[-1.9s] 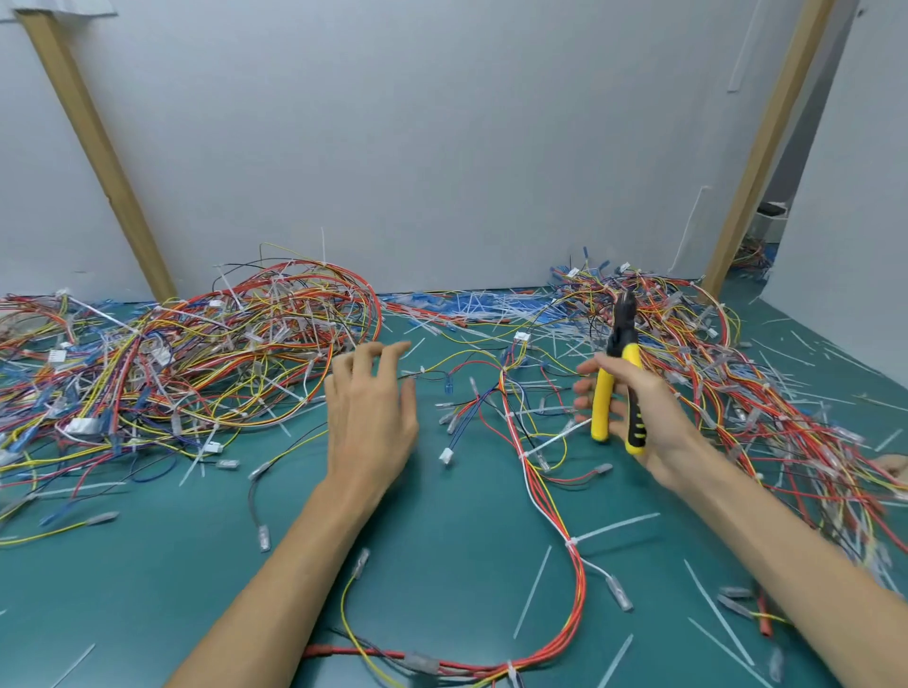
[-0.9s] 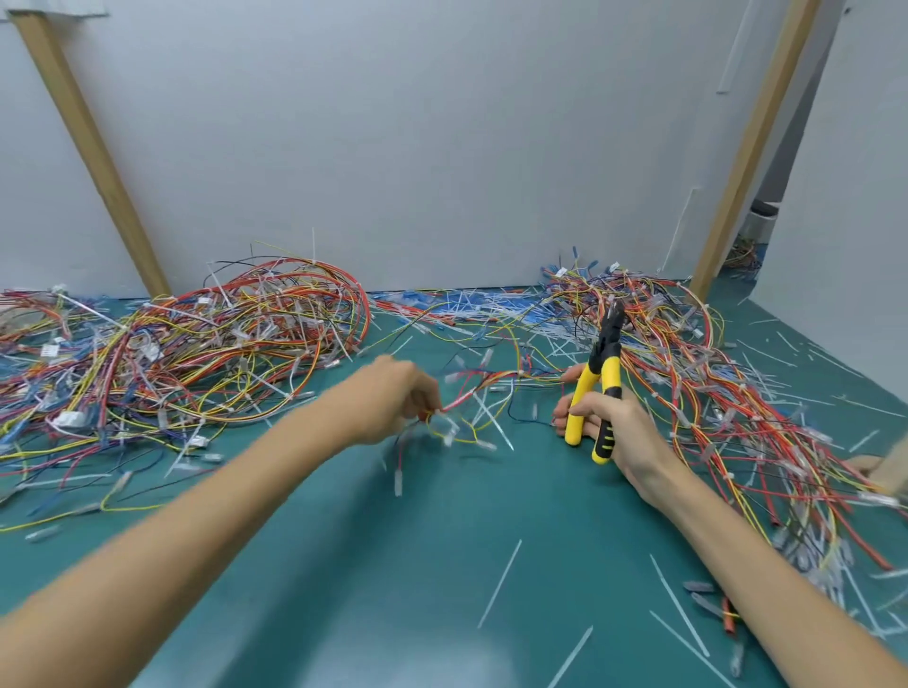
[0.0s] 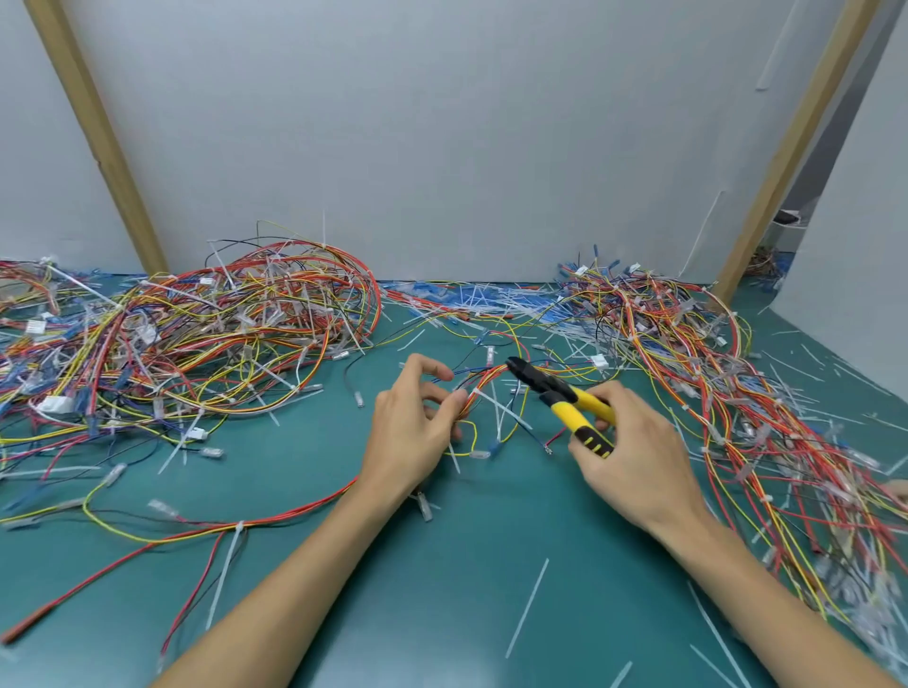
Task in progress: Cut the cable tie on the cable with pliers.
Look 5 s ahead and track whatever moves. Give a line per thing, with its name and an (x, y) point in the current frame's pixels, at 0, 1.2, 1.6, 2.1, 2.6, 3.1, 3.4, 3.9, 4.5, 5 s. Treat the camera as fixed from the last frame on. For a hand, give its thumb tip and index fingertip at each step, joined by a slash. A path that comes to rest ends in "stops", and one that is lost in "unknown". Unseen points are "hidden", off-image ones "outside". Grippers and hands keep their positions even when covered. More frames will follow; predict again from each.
yellow and black pliers: (559, 399) (551, 410) (546, 417) (549, 428) (545, 433) (547, 435) (551, 425) (573, 395) (602, 385) (621, 379)
red and yellow wire harness with cable ties: (447, 418) (455, 425) (454, 425) (456, 427) (454, 428) (456, 430) (455, 429) (452, 425) (465, 425) (452, 405)
left hand: (462, 390)/(450, 381) (490, 408)/(481, 431) (491, 412)/(485, 433) (495, 419)/(486, 441) (490, 424)/(481, 442) (491, 424)/(482, 443) (491, 423)/(483, 441) (487, 414)/(478, 430) (460, 429)/(496, 374) (457, 401)/(457, 407)
right hand: (569, 436)/(581, 407) (578, 450)/(585, 398) (570, 454)/(579, 406) (566, 455)/(588, 437) (565, 459)/(601, 459) (567, 461)/(599, 466) (567, 460)/(602, 470) (585, 433)/(593, 387) (576, 411)/(569, 418) (586, 396)/(581, 404)

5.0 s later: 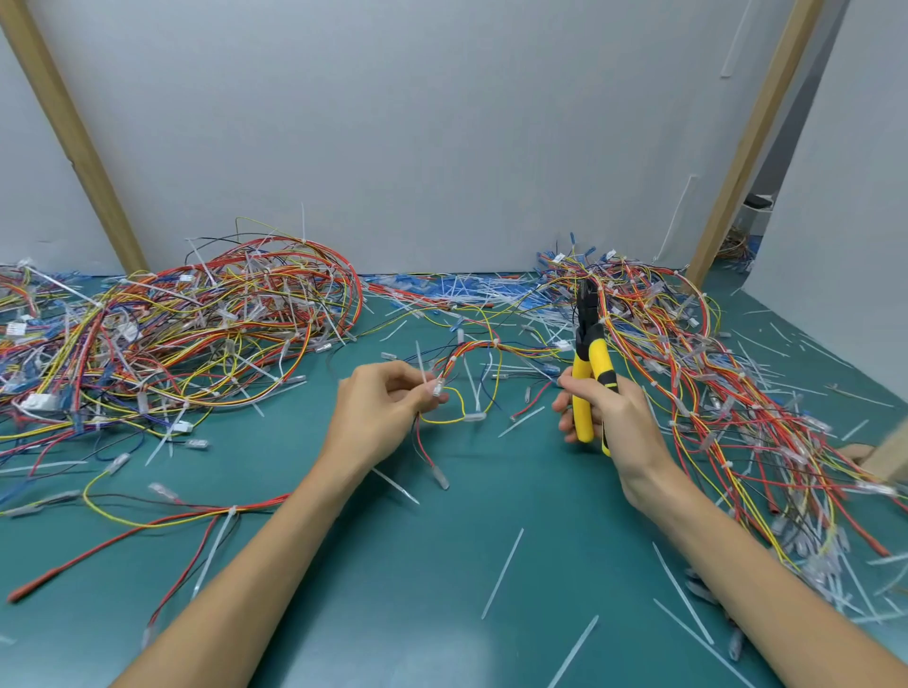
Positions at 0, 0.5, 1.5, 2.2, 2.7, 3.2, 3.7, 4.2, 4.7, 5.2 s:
yellow and black pliers: (590, 357) (588, 359) (595, 359) (576, 368) (558, 382) (566, 379) (540, 397) (532, 408) (524, 405) (520, 410)
red and yellow wire harness with cable ties: (431, 390) (428, 377) (480, 393) (466, 376) (464, 395) (455, 406) (447, 397) (443, 396) stops
left hand: (436, 386)/(436, 391) (413, 357)/(427, 383) (452, 371)/(467, 343) (488, 389)/(484, 388) (463, 389)/(469, 392) (479, 403)/(479, 411) (468, 389)/(457, 396) (464, 391)/(453, 394) (459, 393)/(444, 398) (458, 397)/(451, 404)
right hand: (557, 375)/(554, 383) (562, 378)/(552, 382) (571, 389)/(557, 395) (551, 398)/(536, 404) (546, 416)/(532, 430) (548, 405)/(534, 426) (560, 431)/(552, 391) (559, 438)/(547, 413) (515, 429)/(528, 397) (519, 419)/(553, 434)

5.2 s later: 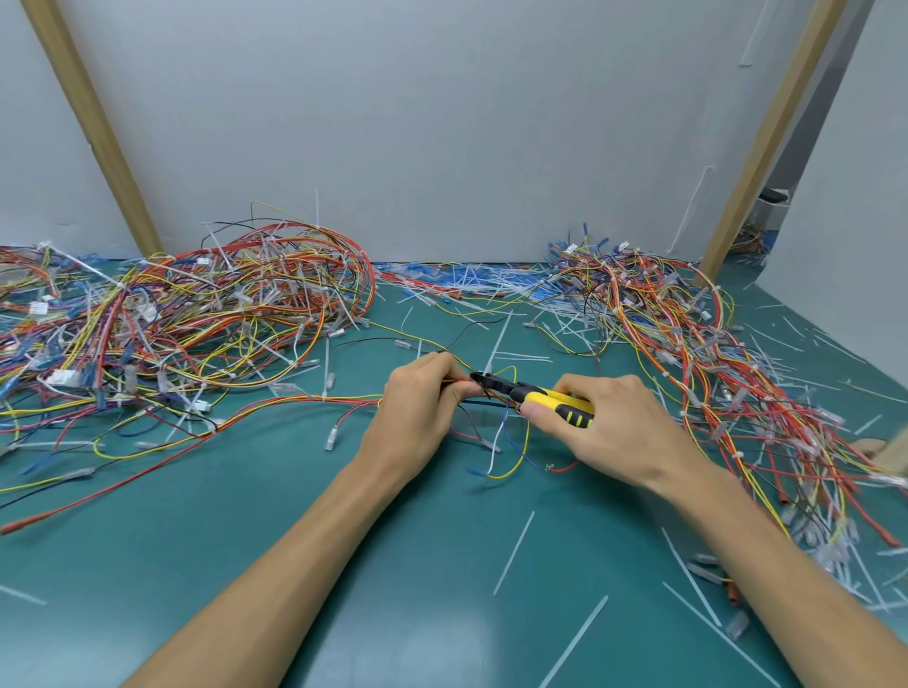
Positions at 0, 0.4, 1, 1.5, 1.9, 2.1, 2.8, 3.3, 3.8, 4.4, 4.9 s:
yellow and black pliers: (533, 396) (535, 397) (535, 401) (535, 400) (538, 390) (543, 373) (572, 349) (577, 345) (566, 357) (553, 369) (546, 376)
red and yellow wire harness with cable ties: (453, 387) (454, 388) (453, 391) (452, 394) (455, 391) (466, 391) (452, 391) (460, 370) (460, 365) (468, 375) (471, 379)
left hand: (471, 383)/(464, 389) (470, 383)/(468, 391) (470, 385)/(466, 392) (474, 385)/(467, 393) (477, 384)/(470, 392) (489, 386)/(483, 390) (428, 350)/(434, 359) (462, 371)/(456, 363) (472, 367)/(467, 359) (459, 374)/(466, 368) (466, 369)/(468, 381)
right hand: (532, 404)/(565, 420) (538, 406)/(565, 417) (533, 410)/(574, 427) (531, 406)/(578, 436) (532, 403)/(573, 419) (524, 400)/(549, 395) (542, 378)/(568, 392) (550, 371)/(571, 387) (547, 378)/(566, 388) (543, 390)/(561, 394) (546, 394)/(565, 392)

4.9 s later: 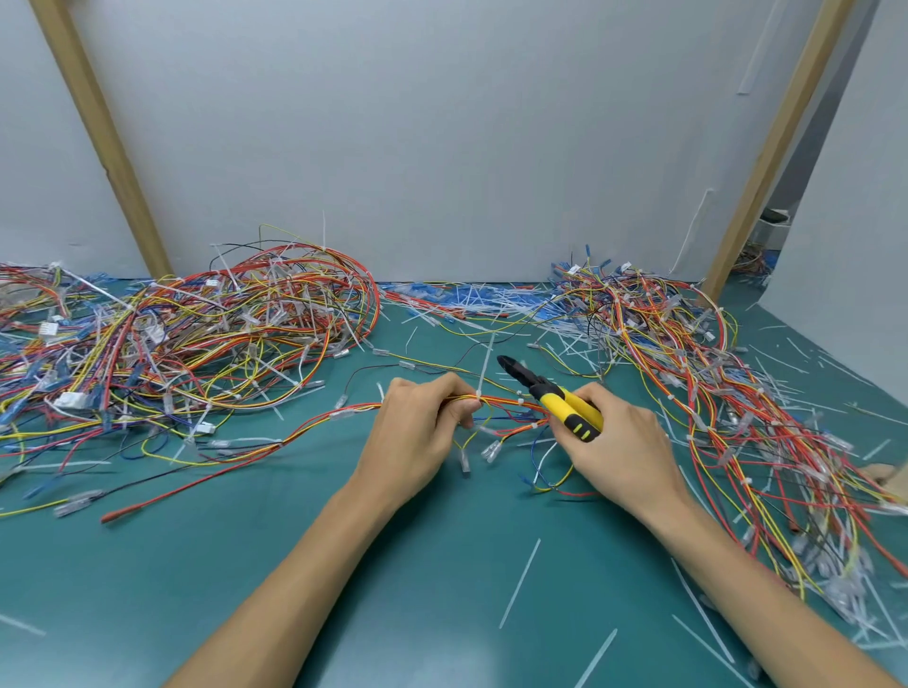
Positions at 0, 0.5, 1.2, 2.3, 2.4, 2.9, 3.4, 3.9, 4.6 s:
yellow and black pliers: (550, 399) (543, 410) (537, 424) (539, 435) (540, 435) (541, 433) (528, 434) (566, 386) (605, 361)
red and yellow wire harness with cable ties: (475, 401) (470, 405) (471, 415) (474, 426) (475, 427) (477, 426) (477, 423) (503, 398) (505, 380)
left hand: (471, 392)/(473, 404) (473, 398)/(469, 406) (470, 410)/(459, 419) (478, 415)/(460, 419) (479, 415)/(459, 419) (479, 414)/(461, 420) (484, 412)/(484, 410) (483, 373)/(493, 344) (451, 383)/(446, 386)
right hand: (551, 417)/(570, 415) (571, 439)/(573, 397) (543, 447)/(581, 438) (530, 442)/(582, 459) (530, 443)/(583, 460) (532, 441)/(581, 452) (519, 448)/(527, 435) (558, 387)/(554, 409) (608, 347)/(589, 397)

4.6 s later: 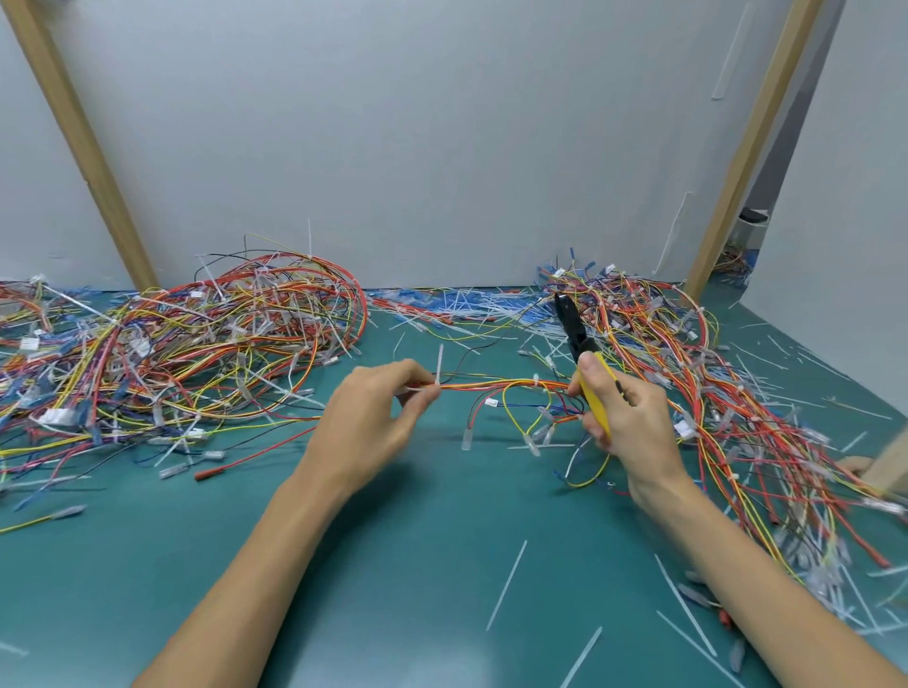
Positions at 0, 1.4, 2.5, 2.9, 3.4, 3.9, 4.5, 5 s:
yellow and black pliers: (586, 363) (580, 380) (624, 363) (622, 364) (598, 370) (565, 379) (526, 399) (519, 406)
red and yellow wire harness with cable ties: (490, 384) (498, 371) (517, 345) (517, 346) (519, 361) (491, 382) (461, 383) (464, 384)
left hand: (437, 389)/(432, 391) (452, 405)/(447, 380) (225, 423)/(256, 396) (393, 393)/(411, 397) (457, 381)/(461, 375) (421, 374)/(442, 394) (433, 392)/(431, 416) (442, 394)/(422, 430)
right hand: (588, 350)/(572, 399) (589, 354)/(562, 397) (636, 336)/(598, 374) (633, 339)/(598, 374) (605, 343)/(573, 389) (560, 373)/(555, 417) (520, 416)/(560, 390) (510, 421)/(548, 394)

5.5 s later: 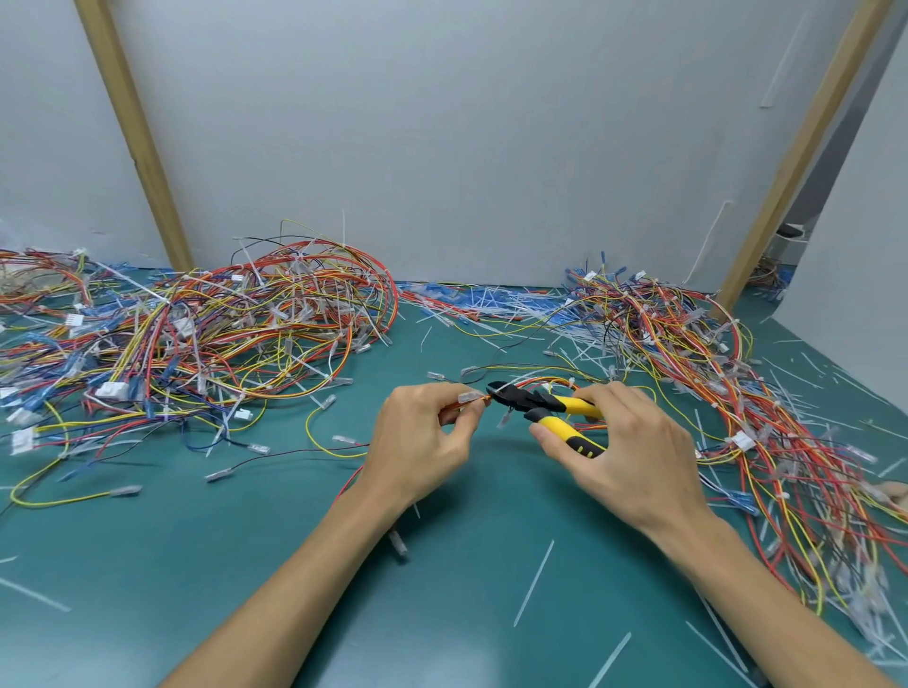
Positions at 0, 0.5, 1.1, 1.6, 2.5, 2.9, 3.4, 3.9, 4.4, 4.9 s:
yellow and black pliers: (548, 410) (549, 433) (546, 430) (556, 411) (606, 383) (595, 392) (562, 402) (500, 436) (554, 396) (543, 414)
red and yellow wire harness with cable ties: (504, 384) (511, 421) (512, 422) (524, 401) (539, 376) (528, 389) (510, 384) (462, 420) (463, 444) (487, 445)
left hand: (478, 398)/(472, 414) (471, 410)/(484, 428) (466, 405)/(480, 422) (483, 401)/(498, 406) (461, 398)/(459, 394) (456, 379)/(455, 410) (442, 364)/(444, 374) (428, 332)/(436, 339) (430, 350)/(428, 370) (471, 382)/(469, 408)
right hand: (539, 428)/(573, 413) (545, 436)/(592, 463) (539, 433)/(581, 475) (543, 419)/(552, 437) (609, 360)/(581, 402) (600, 364)/(573, 405) (558, 405)/(561, 433) (494, 442)/(497, 460) (544, 401)/(550, 421) (536, 418)/(556, 441)

